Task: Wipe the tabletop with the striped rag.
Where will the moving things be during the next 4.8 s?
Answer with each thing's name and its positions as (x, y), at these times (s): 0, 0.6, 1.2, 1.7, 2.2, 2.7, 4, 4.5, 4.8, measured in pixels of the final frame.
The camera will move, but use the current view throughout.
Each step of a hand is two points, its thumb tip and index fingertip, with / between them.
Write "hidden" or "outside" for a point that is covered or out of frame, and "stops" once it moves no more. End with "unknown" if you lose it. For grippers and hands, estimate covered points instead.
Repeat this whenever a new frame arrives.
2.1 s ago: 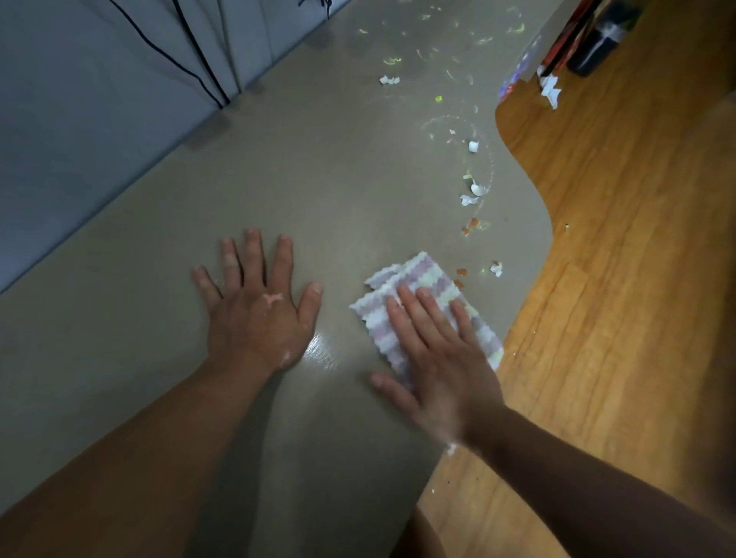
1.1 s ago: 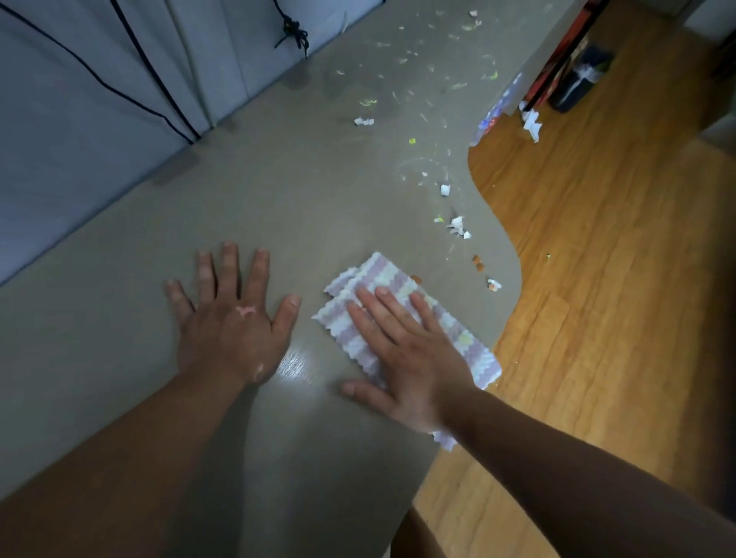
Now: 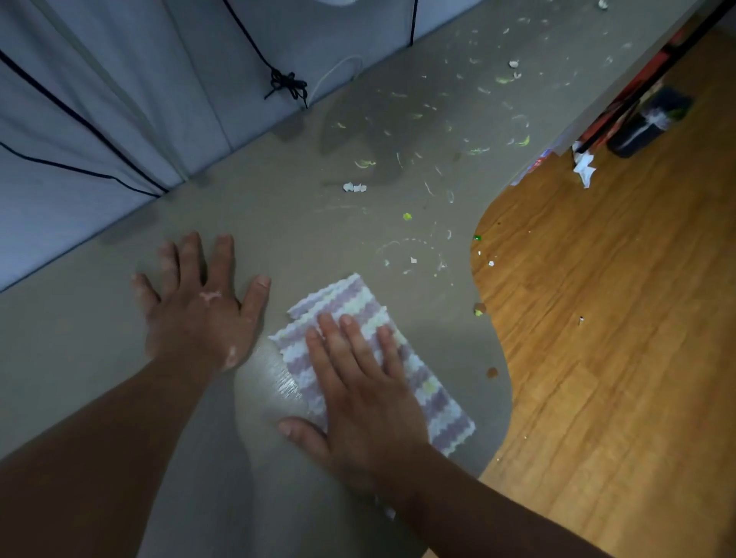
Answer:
purple and white striped rag: (368, 370) (441, 274) (443, 354) (458, 318) (328, 283) (389, 218) (391, 200) (327, 190) (366, 139)
left hand: (257, 274)/(221, 238) (259, 270)/(222, 232) (259, 271)/(222, 231) (259, 267)/(222, 227) (236, 257)/(221, 223) (238, 247)/(220, 211) (242, 221)/(221, 184) (257, 203)/(221, 173) (259, 204)/(222, 173)
right hand: (285, 418)/(320, 332) (377, 267)/(418, 220) (383, 406)/(414, 326) (383, 318)/(435, 264) (244, 325)/(266, 249) (317, 211)/(351, 166) (321, 204)/(353, 160) (267, 214)/(268, 162) (302, 142)/(325, 96)

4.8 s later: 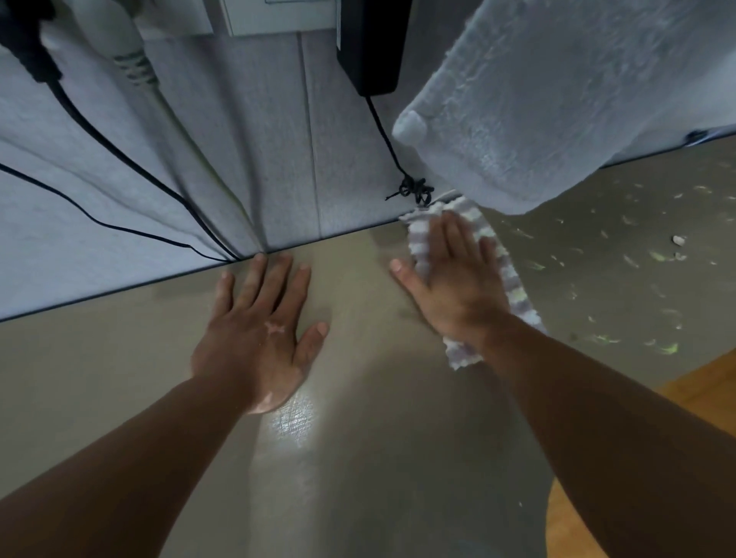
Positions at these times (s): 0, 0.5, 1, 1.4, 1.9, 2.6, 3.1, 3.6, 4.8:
purple and white striped rag: (469, 276) (487, 292) (463, 316) (454, 327) (445, 355) (399, 331) (441, 264) (462, 334) (478, 466)
left hand: (321, 317)/(300, 260) (324, 315)/(303, 258) (323, 315)/(301, 258) (323, 315)/(303, 257) (324, 315)/(303, 255) (323, 315)/(303, 257) (322, 315)/(302, 256) (319, 310)/(302, 254) (388, 370)/(372, 305)
right hand: (397, 257)/(441, 211) (410, 258)/(470, 225) (386, 303)/(426, 244) (377, 303)/(426, 254) (451, 352)/(450, 339) (436, 385)/(425, 364) (388, 266)/(407, 226) (425, 338)/(428, 290) (422, 466)/(450, 405)

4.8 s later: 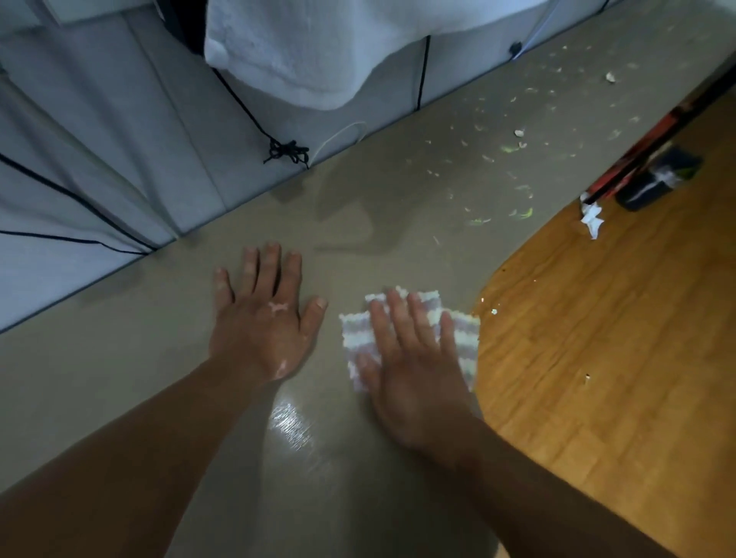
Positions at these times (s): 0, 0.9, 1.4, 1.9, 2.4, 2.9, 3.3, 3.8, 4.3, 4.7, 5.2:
purple and white striped rag: (409, 339) (507, 203) (416, 273) (437, 203) (412, 226) (390, 204) (449, 146) (414, 158) (496, 98) (470, 117) (475, 158)
left hand: (318, 293)/(292, 251) (352, 227)/(324, 192) (348, 220)/(326, 186) (348, 221)/(327, 190) (348, 221)/(328, 196) (344, 212)/(324, 187) (350, 204)/(323, 176) (372, 197)/(334, 181) (413, 170)/(371, 149) (406, 166)/(371, 145) (402, 165)/(371, 145)
right hand: (367, 354)/(379, 306) (475, 197)/(488, 172) (383, 296)/(381, 265) (430, 204)/(433, 185) (376, 255)/(378, 217) (370, 236)/(361, 200) (419, 153)/(426, 129) (393, 176)/(383, 146) (463, 97)/(477, 82) (434, 118)/(449, 97) (454, 175)/(446, 144)

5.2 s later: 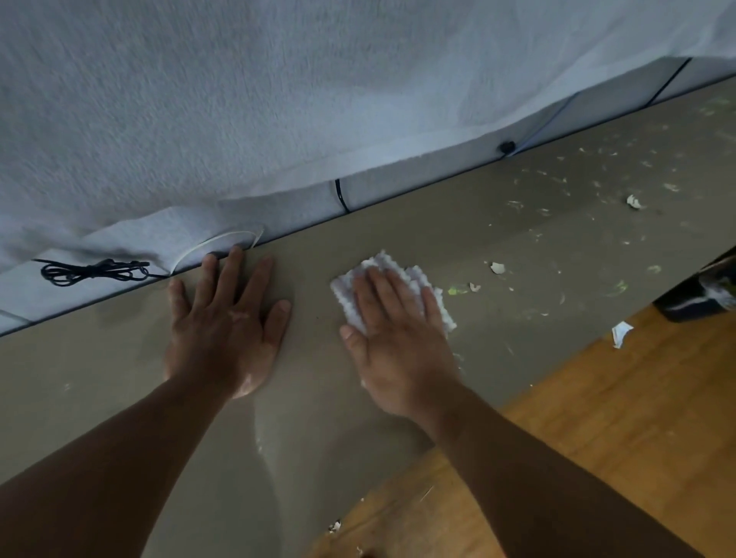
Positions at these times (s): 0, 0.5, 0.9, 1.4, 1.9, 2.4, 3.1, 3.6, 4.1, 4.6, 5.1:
purple and white striped rag: (391, 301) (515, 283) (336, 397) (529, 328) (431, 369) (480, 298) (447, 283) (515, 196) (525, 200) (519, 250) (529, 243)
left hand: (280, 300)/(262, 255) (284, 299)/(264, 253) (282, 298)/(266, 255) (282, 299)/(265, 255) (298, 292)/(275, 250) (311, 290)/(276, 256) (378, 271)/(344, 231) (405, 265)/(381, 225) (409, 263)/(386, 221) (409, 263)/(383, 222) (411, 262)/(388, 216)
right hand: (350, 325)/(361, 271) (473, 264)/(511, 249) (275, 431)/(300, 363) (488, 325)/(507, 289) (376, 383)/(407, 329) (445, 308)/(451, 263) (416, 305)/(408, 262) (481, 195)/(489, 172) (480, 193)/(500, 172) (477, 262)/(485, 225) (480, 236)/(505, 210)

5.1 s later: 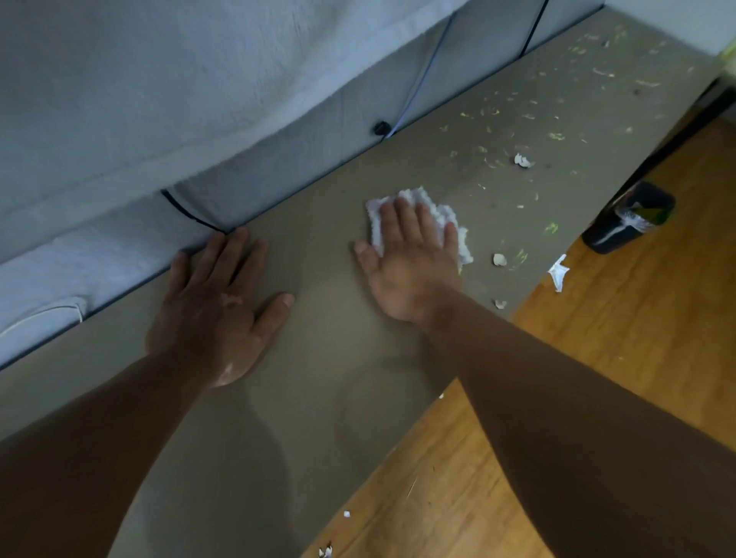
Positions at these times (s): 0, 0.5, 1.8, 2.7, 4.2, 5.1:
purple and white striped rag: (419, 232) (416, 305) (531, 219) (453, 244) (444, 161) (472, 136)
left hand: (284, 291)/(257, 238) (282, 290)/(255, 241) (363, 258)/(317, 225) (390, 229)/(345, 196) (381, 209)/(342, 189) (381, 211)/(342, 185)
right hand: (363, 238)/(388, 200) (367, 334)/(384, 281) (484, 230)/(500, 194) (420, 297)/(413, 241) (418, 179)/(403, 152) (430, 138)/(445, 116)

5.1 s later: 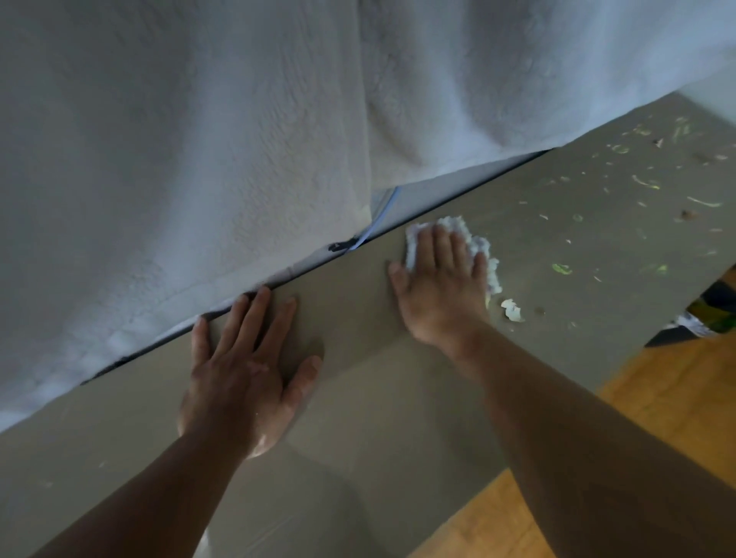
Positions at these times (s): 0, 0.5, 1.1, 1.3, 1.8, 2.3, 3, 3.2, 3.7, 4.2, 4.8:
purple and white striped rag: (452, 260) (505, 304) (441, 379) (476, 385) (467, 397) (460, 340) (602, 266) (602, 279) (548, 366) (534, 374) (501, 300)
left hand: (310, 355)/(285, 304) (312, 353)/(285, 301) (311, 352)/(285, 297) (312, 355)/(283, 302) (309, 356)/(284, 305) (357, 352)/(339, 302) (421, 302)/(397, 260) (420, 303)/(395, 263) (429, 300)/(405, 253) (428, 300)/(404, 255) (413, 292)/(406, 253)
right hand: (398, 260)/(428, 227) (452, 316)/(473, 273) (381, 403)/(407, 345) (421, 410)/(441, 351) (397, 401)/(444, 357) (410, 366)/(422, 313) (561, 275)/(567, 238) (567, 288)/(565, 253) (566, 334)/(530, 327) (562, 335)/(549, 315) (461, 283)/(478, 245)

